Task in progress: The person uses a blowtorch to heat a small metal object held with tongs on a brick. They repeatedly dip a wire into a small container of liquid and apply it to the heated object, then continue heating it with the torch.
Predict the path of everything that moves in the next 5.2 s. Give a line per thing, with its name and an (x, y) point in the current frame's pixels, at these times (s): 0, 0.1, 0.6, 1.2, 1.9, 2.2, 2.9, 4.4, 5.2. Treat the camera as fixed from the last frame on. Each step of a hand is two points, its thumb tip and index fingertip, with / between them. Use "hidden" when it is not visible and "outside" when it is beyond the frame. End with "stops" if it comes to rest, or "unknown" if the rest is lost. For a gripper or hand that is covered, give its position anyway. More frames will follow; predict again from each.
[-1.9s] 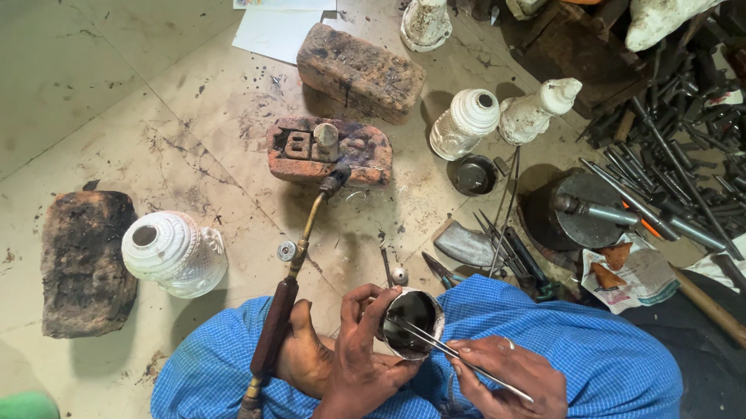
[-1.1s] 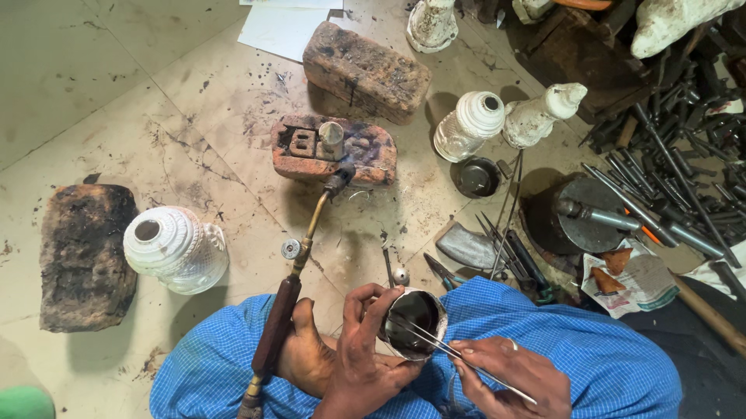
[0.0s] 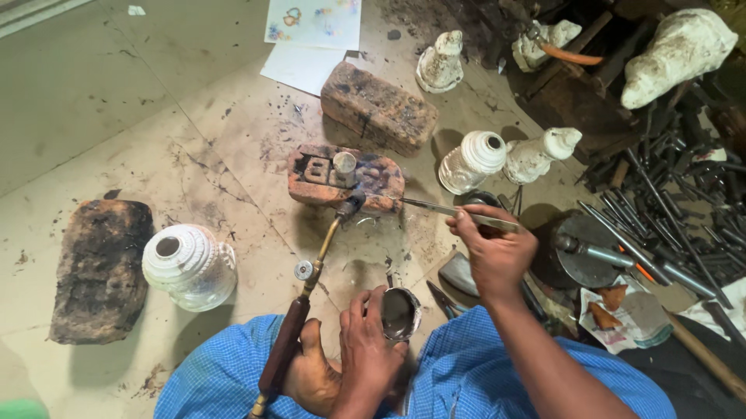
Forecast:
brass blowtorch with wooden handle: (314, 276) (314, 276) (314, 276) (314, 276) (317, 270) (350, 293) (358, 287) hidden hidden
small metal cup of dark liquid: (396, 313) (393, 310) (386, 304) stops
long steel tweezers: (457, 213) (448, 207) (464, 211) (453, 274) (438, 288) (456, 287) stops
left hand: (402, 345)/(383, 283) (400, 342)/(377, 281) (385, 331)/(363, 282) (390, 338)/(381, 303) (300, 330)/(286, 319) (330, 355)/(322, 329) (340, 361)/(330, 327) unknown
right hand: (463, 214)/(466, 207) (451, 208)/(453, 200) (466, 218)/(468, 209) (457, 283)/(458, 266) (451, 320)/(455, 293) (379, 363)/(377, 317) (376, 316)/(372, 290) (373, 323)/(374, 289) (485, 272)/(485, 252)

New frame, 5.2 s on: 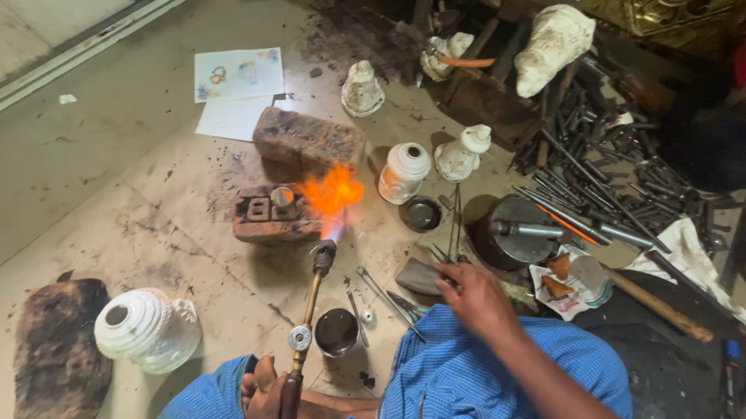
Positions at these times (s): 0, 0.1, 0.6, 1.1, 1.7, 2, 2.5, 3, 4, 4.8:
long wire rod with looped end: (458, 233) (458, 233) (469, 242) (469, 249) (504, 276) (536, 297) (554, 252) (570, 260) (447, 240) (442, 240)
right hand: (437, 283)/(435, 265) (465, 287)/(453, 267) (459, 301)/(461, 296) (453, 334)/(450, 324) (499, 325)/(505, 308) (559, 324)/(562, 307) (569, 248)/(573, 241) (587, 261)/(577, 256) (459, 248)/(451, 242) (454, 247)/(446, 241)

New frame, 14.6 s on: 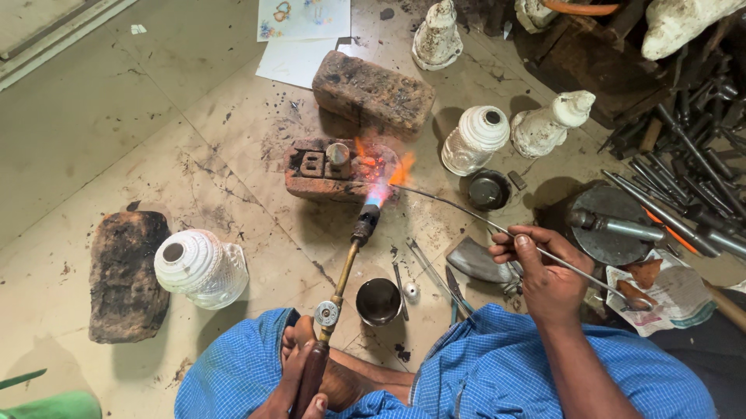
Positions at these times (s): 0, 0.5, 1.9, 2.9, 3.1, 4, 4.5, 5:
brass blowtorch with wooden handle: (331, 314) (332, 316) (308, 322) (297, 328) (287, 315) stops
long wire rod with looped end: (505, 230) (505, 232) (506, 230) (488, 233) (449, 251) (409, 254) stops
left hand: (323, 394)/(310, 343) (324, 393)/(311, 342) (306, 391)/(288, 345) (294, 395)/(275, 352) (287, 392)/(270, 349) (285, 387)/(266, 339) stops
right hand: (521, 236)/(513, 228) (518, 235)/(510, 228) (520, 234)/(511, 226) (504, 244)/(496, 232) (455, 261)/(447, 248) (414, 270)/(406, 255) (410, 268)/(403, 253) (406, 269)/(401, 255)

